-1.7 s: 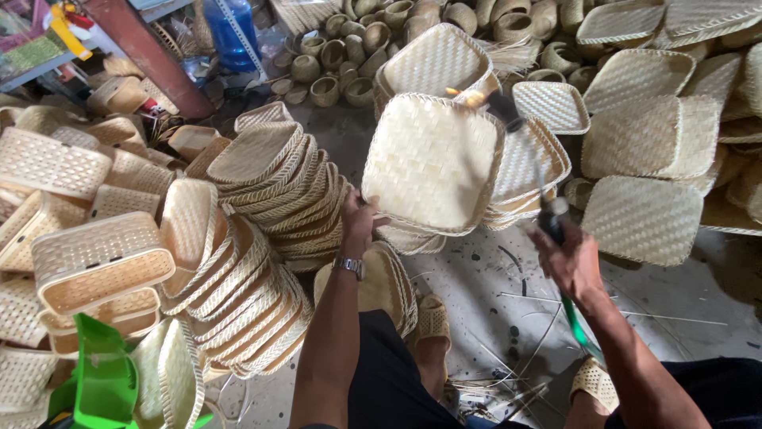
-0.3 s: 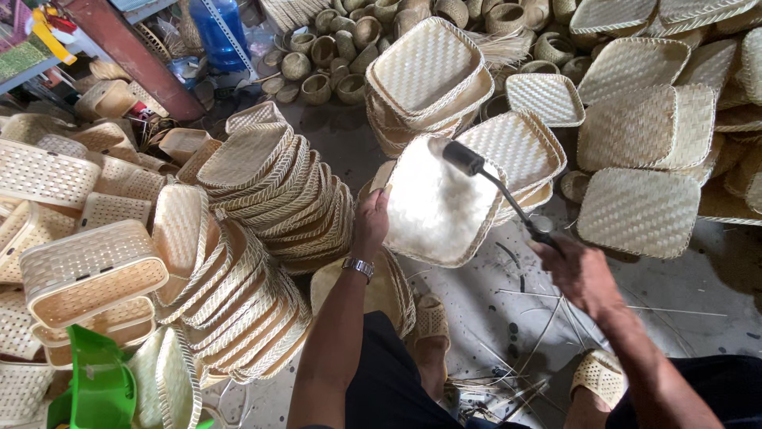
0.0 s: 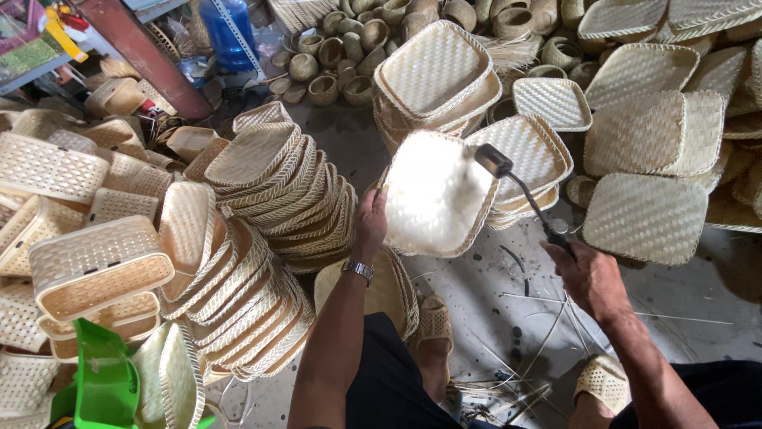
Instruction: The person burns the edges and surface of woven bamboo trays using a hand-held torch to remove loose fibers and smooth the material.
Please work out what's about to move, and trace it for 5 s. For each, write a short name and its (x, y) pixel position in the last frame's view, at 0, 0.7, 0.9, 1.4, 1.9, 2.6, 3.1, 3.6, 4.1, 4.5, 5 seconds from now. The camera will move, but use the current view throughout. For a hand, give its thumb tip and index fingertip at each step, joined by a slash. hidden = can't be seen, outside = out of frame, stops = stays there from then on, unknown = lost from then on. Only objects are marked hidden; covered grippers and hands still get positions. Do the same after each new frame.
gas torch with green hose: (526, 194) (470, 227) (484, 217) (508, 210) (516, 197) (515, 218) (528, 202) (487, 179) (520, 151) (533, 152) (502, 190)
square woven bamboo tray: (436, 194) (392, 142) (387, 140) (389, 147) (401, 162) (403, 174) (409, 181) (415, 192) (477, 253) (505, 262) (449, 208)
left hand: (382, 191)/(386, 189) (345, 183)/(343, 172) (338, 183)/(337, 172) (337, 185)/(336, 173) (345, 185)/(344, 176) (347, 188)/(345, 182) (352, 189)/(352, 181) (360, 189)/(361, 185) (435, 212)/(442, 204) (468, 212)/(473, 197) (449, 220)/(450, 214)
right hand: (545, 247)/(549, 253) (501, 271)/(503, 269) (514, 262)/(522, 264) (533, 253)/(546, 255) (546, 243)/(552, 243) (550, 253)/(554, 261) (565, 240)/(565, 243) (523, 217)/(528, 225) (531, 220)/(541, 205) (534, 232)/(547, 226) (520, 254)/(523, 257)

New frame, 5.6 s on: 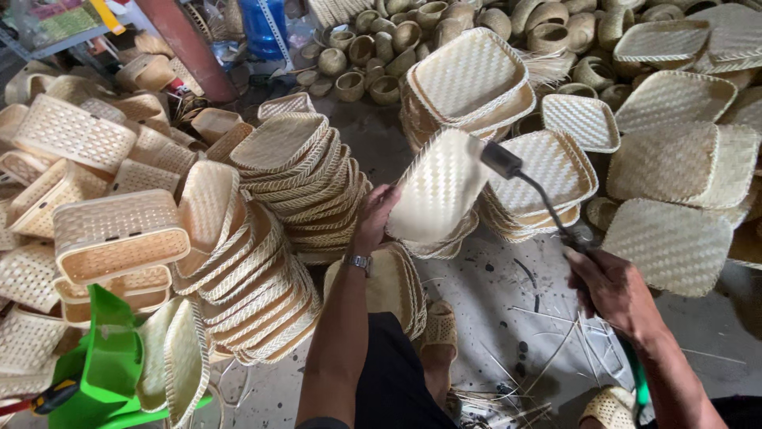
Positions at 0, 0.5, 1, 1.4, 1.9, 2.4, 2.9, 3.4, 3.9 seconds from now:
gas torch with green hose: (544, 200) (531, 197) (560, 192) (581, 203) (585, 200) (557, 223) (554, 211) (504, 199) (540, 184)
square woven bamboo tray: (436, 187) (430, 187) (428, 205) (424, 201) (418, 185) (404, 162) (419, 169) (441, 187) (437, 182)
left hand: (396, 190)/(402, 196) (385, 191)/(393, 190) (372, 193)/(377, 191) (360, 191)/(369, 189) (343, 186)/(353, 183) (338, 178)/(347, 170) (350, 177)/(357, 169) (384, 183)/(388, 187) (380, 180)/(384, 181)
right hand: (571, 255)/(570, 275) (571, 248)/(561, 260) (630, 237)/(620, 248) (651, 240)/(645, 248) (652, 245)/(647, 256) (622, 262)/(616, 272) (614, 268)/(597, 252) (561, 250)/(548, 244) (581, 234)/(574, 231)

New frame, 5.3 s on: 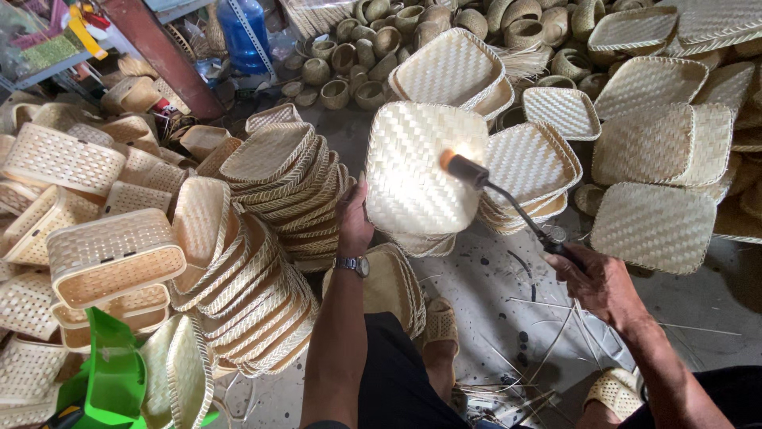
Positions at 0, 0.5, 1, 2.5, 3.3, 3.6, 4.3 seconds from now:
gas torch with green hose: (514, 206) (568, 146) (513, 163) (554, 189) (559, 185) (559, 205) (509, 188)
square woven bamboo tray: (425, 168) (454, 176) (483, 223) (417, 196) (407, 189) (402, 181) (419, 190)
left hand: (359, 182)/(368, 185) (370, 187)/(382, 175) (419, 189)/(406, 160) (363, 182)/(371, 177) (335, 186)/(348, 181) (330, 185)/(342, 176) (356, 176)/(367, 178)
right hand: (552, 261)/(550, 253) (547, 198)/(545, 202) (532, 231)/(540, 228) (647, 207)/(615, 227) (615, 228)/(616, 242) (607, 242)/(598, 225) (554, 230)/(544, 225)

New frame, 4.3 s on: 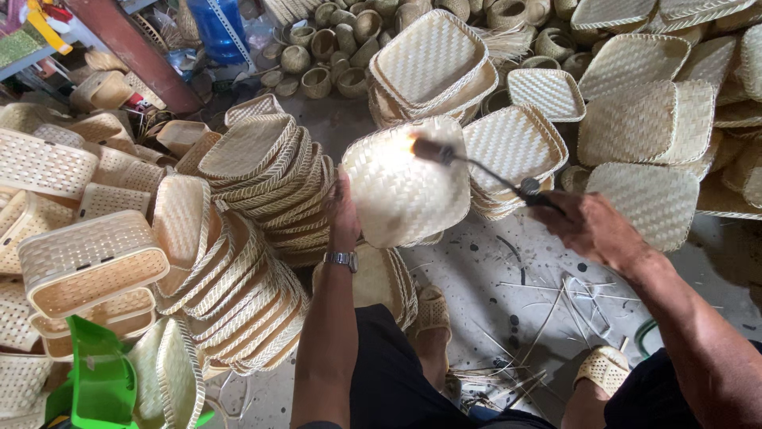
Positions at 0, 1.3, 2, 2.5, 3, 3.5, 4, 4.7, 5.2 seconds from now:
gas torch with green hose: (494, 176) (528, 198) (515, 184) outside outside outside (732, 138) (718, 154) (673, 124)
square woven bamboo tray: (405, 182) (379, 160) (428, 216) (531, 286) hidden hidden hidden hidden hidden
stack of woven bamboo trays: (516, 148) (516, 148) (516, 148) (516, 148) (516, 148) (516, 148) (503, 130) (497, 128) (498, 137)
left hand: (340, 171)/(351, 173) (306, 188)/(324, 181) (371, 188)/(376, 195) (526, 203)/(504, 216) (551, 171)/(542, 169) (481, 191)/(479, 185) (480, 179)/(460, 183) (476, 172)/(449, 179) (483, 185)/(477, 191)
right hand: (540, 218)/(530, 213) (571, 241)/(564, 238) (556, 231)/(553, 227) outside outside outside (738, 218)/(729, 244) (728, 248)/(716, 274) (699, 244)/(694, 269)

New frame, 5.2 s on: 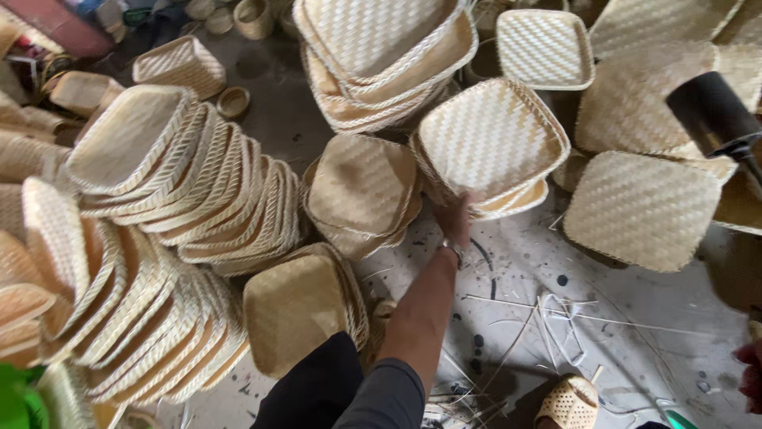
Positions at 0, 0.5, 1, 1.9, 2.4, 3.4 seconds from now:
gas torch with green hose: (736, 149) (715, 133) (689, 112) hidden hidden outside
stack of woven bamboo trays: (491, 143) (494, 207) (486, 258) (288, 216) (303, 315) (277, 305)
small square woven bamboo tray: hidden hidden hidden (488, 315) (488, 315) (478, 243)
left hand: (469, 194)/(461, 198) (451, 249)/(453, 244) (434, 285)/(428, 284) (201, 329)/(206, 313) (278, 400)/(260, 388) (456, 255)/(429, 231)
right hand: (738, 325)/(722, 349) (698, 295)/(688, 321) (702, 285)/(688, 306) unknown

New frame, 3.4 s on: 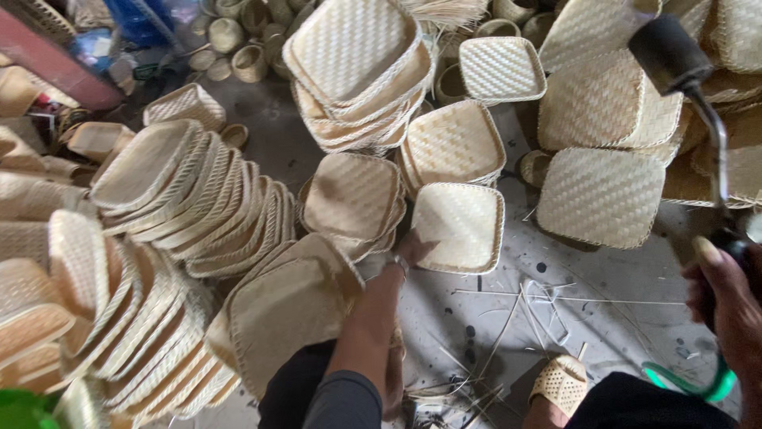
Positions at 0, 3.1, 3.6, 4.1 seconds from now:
small square woven bamboo tray: (457, 228) (443, 144) (452, 136) (514, 206)
stack of small woven bamboo trays: (451, 147) (438, 161) (447, 152) (508, 223)
left hand: (439, 242)/(414, 224) (413, 192)/(408, 198) (433, 182)/(434, 183) (473, 248)/(471, 245)

